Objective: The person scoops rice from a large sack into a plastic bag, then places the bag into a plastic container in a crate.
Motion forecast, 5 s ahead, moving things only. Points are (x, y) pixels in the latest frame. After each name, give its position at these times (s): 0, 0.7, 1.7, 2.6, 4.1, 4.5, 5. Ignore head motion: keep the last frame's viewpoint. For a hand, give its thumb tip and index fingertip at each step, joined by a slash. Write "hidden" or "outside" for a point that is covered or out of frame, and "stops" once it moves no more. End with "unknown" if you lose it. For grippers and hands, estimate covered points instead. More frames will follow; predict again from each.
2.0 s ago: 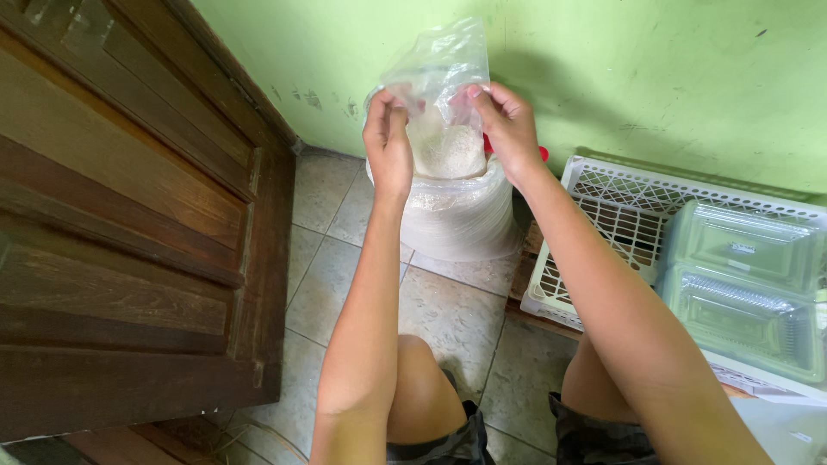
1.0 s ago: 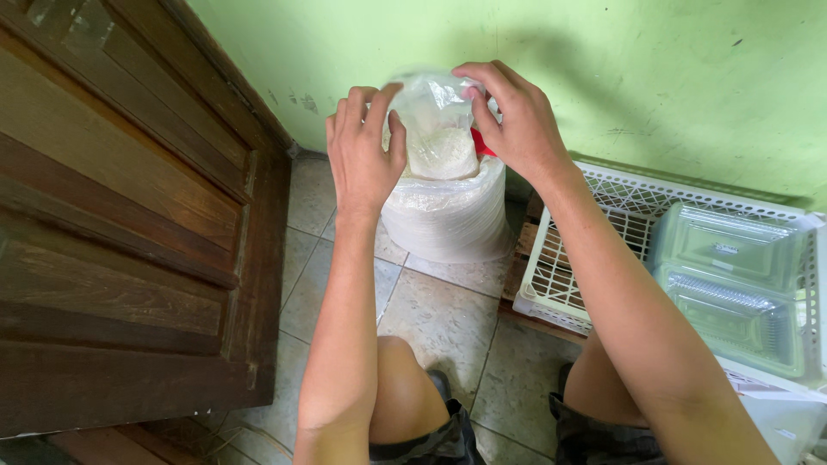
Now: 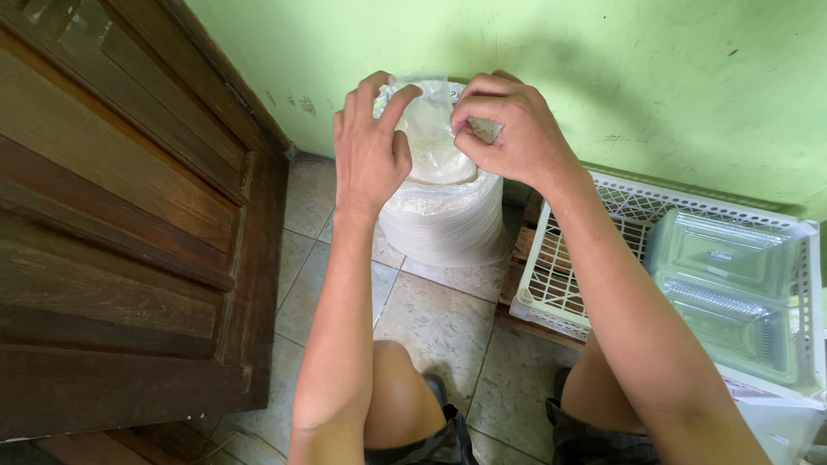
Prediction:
clear plastic bag of rice: (435, 139) (441, 137) (422, 102) (435, 115) (422, 137) (424, 117) (418, 132)
red plastic scoop: (485, 151) (485, 151) (467, 122) (499, 149) stops
left hand: (385, 140)/(415, 91) (392, 86)/(399, 69) (385, 79)/(402, 74) (391, 67)/(413, 74) (448, 129)/(411, 124) (422, 84)/(406, 95) (421, 104)/(398, 111)
right hand: (464, 126)/(458, 136) (493, 71)/(494, 79) (488, 114)/(479, 106) (476, 99)/(433, 102) (441, 95)/(419, 112) (476, 104)/(428, 121) (451, 123)/(444, 121)

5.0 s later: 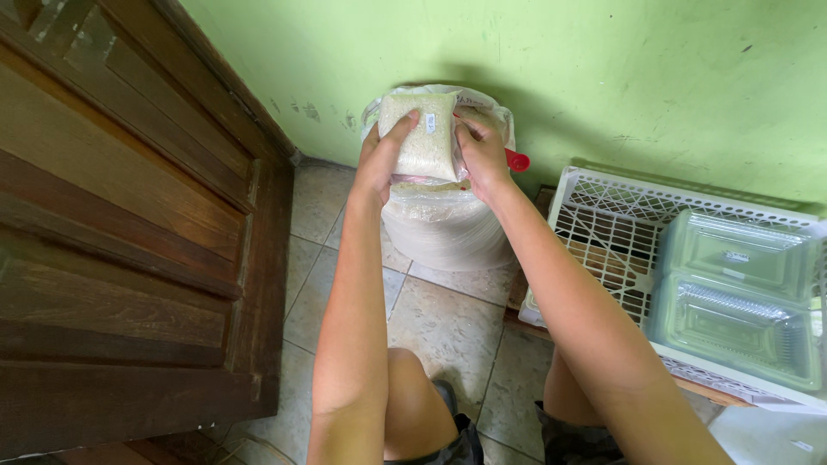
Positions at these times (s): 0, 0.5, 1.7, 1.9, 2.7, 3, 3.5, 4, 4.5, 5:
clear plastic bag of rice: (421, 134) (471, 149) (596, 273) (593, 272) (582, 274) stops
left hand: (423, 106)/(400, 113) (477, 130)/(442, 117) (603, 285)/(589, 242) (579, 294)/(582, 246) (751, 339)/(709, 332) (751, 376)/(713, 360) (737, 356)/(703, 354) (734, 356)/(698, 353) (732, 351)/(702, 357) (741, 358)/(706, 358)
right hand: (455, 124)/(448, 122) (494, 73)/(482, 106) (599, 271)/(619, 276) (581, 284)/(602, 275) (779, 351)/(771, 349) (795, 368)/(787, 365) outside outside outside outside

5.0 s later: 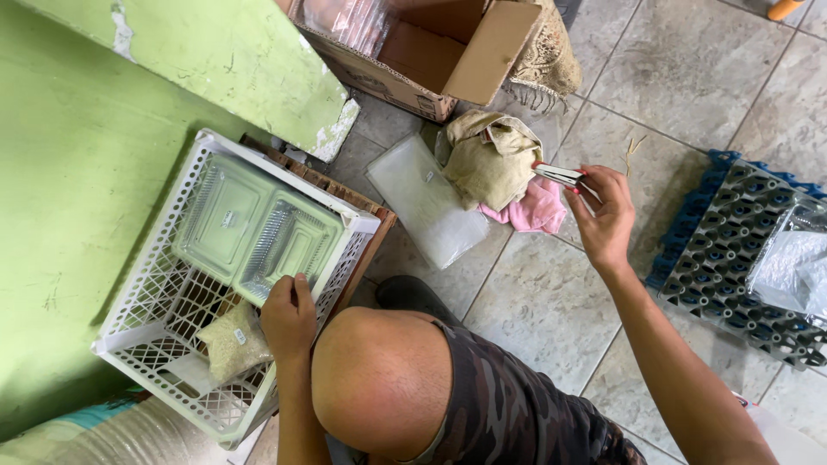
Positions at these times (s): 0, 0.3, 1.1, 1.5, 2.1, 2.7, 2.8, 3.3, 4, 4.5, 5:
clear plastic bag of rice: (234, 341) (234, 341) (234, 341) (234, 341) (234, 341) (234, 341) (234, 341) (239, 325) (212, 313) (211, 329) (211, 329)
stack of clear clamshell containers: (257, 232) (257, 232) (257, 232) (257, 232) (257, 232) (257, 232) (257, 232) (257, 232) (257, 232) (247, 229) (194, 242)
green stapler with red tip: (558, 174) (520, 169) (490, 180) (517, 188) (510, 230) stops
left hand: (302, 276)/(301, 298) (300, 278)/(302, 299) (289, 285)/(291, 298) (236, 310)/(245, 303) (252, 302)/(236, 299) (273, 283)/(254, 294) (272, 284)/(248, 291) (262, 337)/(194, 328) (236, 330)/(189, 287) (213, 271)/(232, 261) (152, 309)/(140, 293)
right hand: (567, 191)/(585, 169) (540, 188)/(555, 161) (503, 200)/(510, 171) (520, 203)/(525, 188) (350, 197)/(334, 186) (322, 229)/(307, 202) (320, 230)/(305, 203) (303, 278)/(294, 271) (261, 272)/(249, 245) (268, 239)/(260, 197) (190, 233)/(210, 181)

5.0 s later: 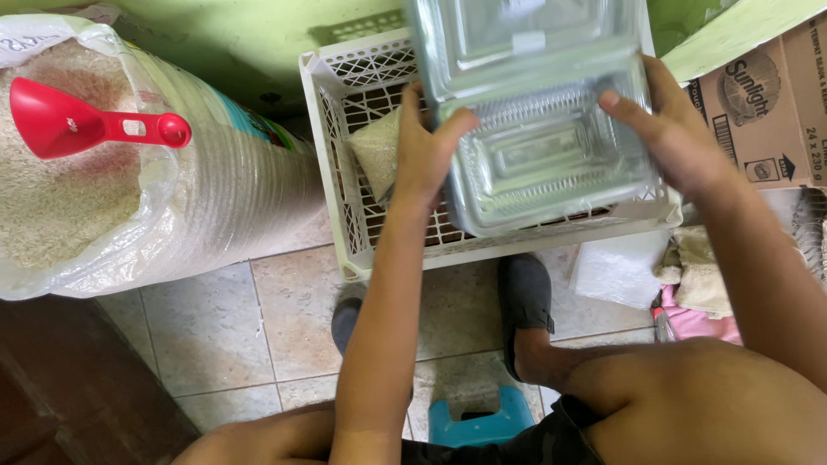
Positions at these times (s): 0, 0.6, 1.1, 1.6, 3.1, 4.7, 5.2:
stack of clear clamshell containers: (536, 90) (543, 67) (522, 123) (558, 119) (550, 120) stops
small metal stapler: hidden hidden hidden hidden (722, 293) (704, 212) (416, 181)
beige cloth rag: (704, 269) (704, 269) (704, 269) (704, 269) (726, 242) (672, 254) (672, 254)
left hand: (480, 123)/(445, 81) (476, 92)/(394, 39) (507, 156)/(475, 141) (569, 168)/(563, 135) (578, 189)/(568, 174) (771, 271)/(810, 223) (405, 213)/(411, 184)
right hand: (600, 97)/(631, 55) (641, 44)/(672, 20) (690, 210)/(689, 194) (772, 362)/(770, 350) (647, 262)/(653, 251) outside unknown

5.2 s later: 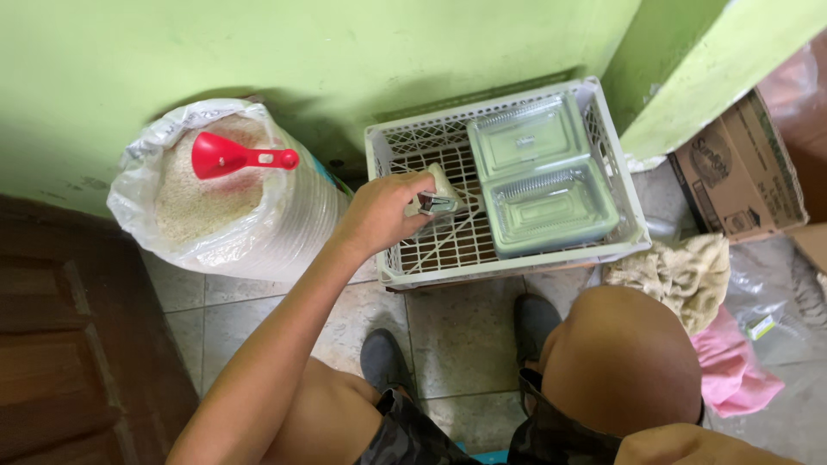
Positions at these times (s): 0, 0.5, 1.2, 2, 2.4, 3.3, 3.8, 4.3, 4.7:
clear plastic bag of rice: (437, 189) (437, 189) (437, 189) (437, 189) (437, 189) (438, 204) (441, 210) (444, 213) (449, 188)
small metal stapler: (437, 204) (418, 217) (449, 196) (558, 153) (591, 145) (550, 202) (547, 206) (546, 199) (549, 165)
left hand: (427, 218)/(432, 196) (405, 232)/(407, 208) (439, 213)/(439, 195) (480, 199)/(465, 192) (510, 188)/(490, 186) (442, 209)/(426, 183) (451, 221)/(426, 190) (450, 225)/(443, 194) (456, 208)/(448, 171)

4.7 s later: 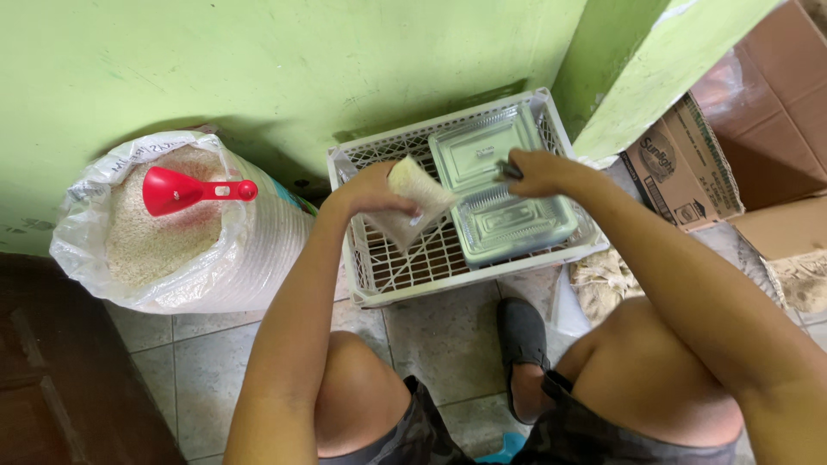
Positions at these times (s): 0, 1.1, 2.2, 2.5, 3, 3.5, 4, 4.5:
clear plastic bag of rice: (412, 203) (525, 218) (518, 216) stops
small metal stapler: (509, 171) (537, 185) (544, 152) (535, 148) (544, 145) (587, 134) (585, 150) (565, 157)
left hand: (420, 223)/(410, 186) (528, 222)/(514, 188) (473, 192)/(443, 178) (479, 191)/(441, 176) (479, 194)/(451, 169) (459, 180)/(458, 177) (472, 213)/(478, 198) (478, 217)/(489, 204)
right hand: (510, 196)/(514, 183) (529, 193)/(535, 189) (534, 161)/(540, 156) (521, 158)/(526, 157) (529, 153)/(534, 153) (568, 140)/(568, 142) (572, 166)/(573, 165) (559, 174)/(562, 169)

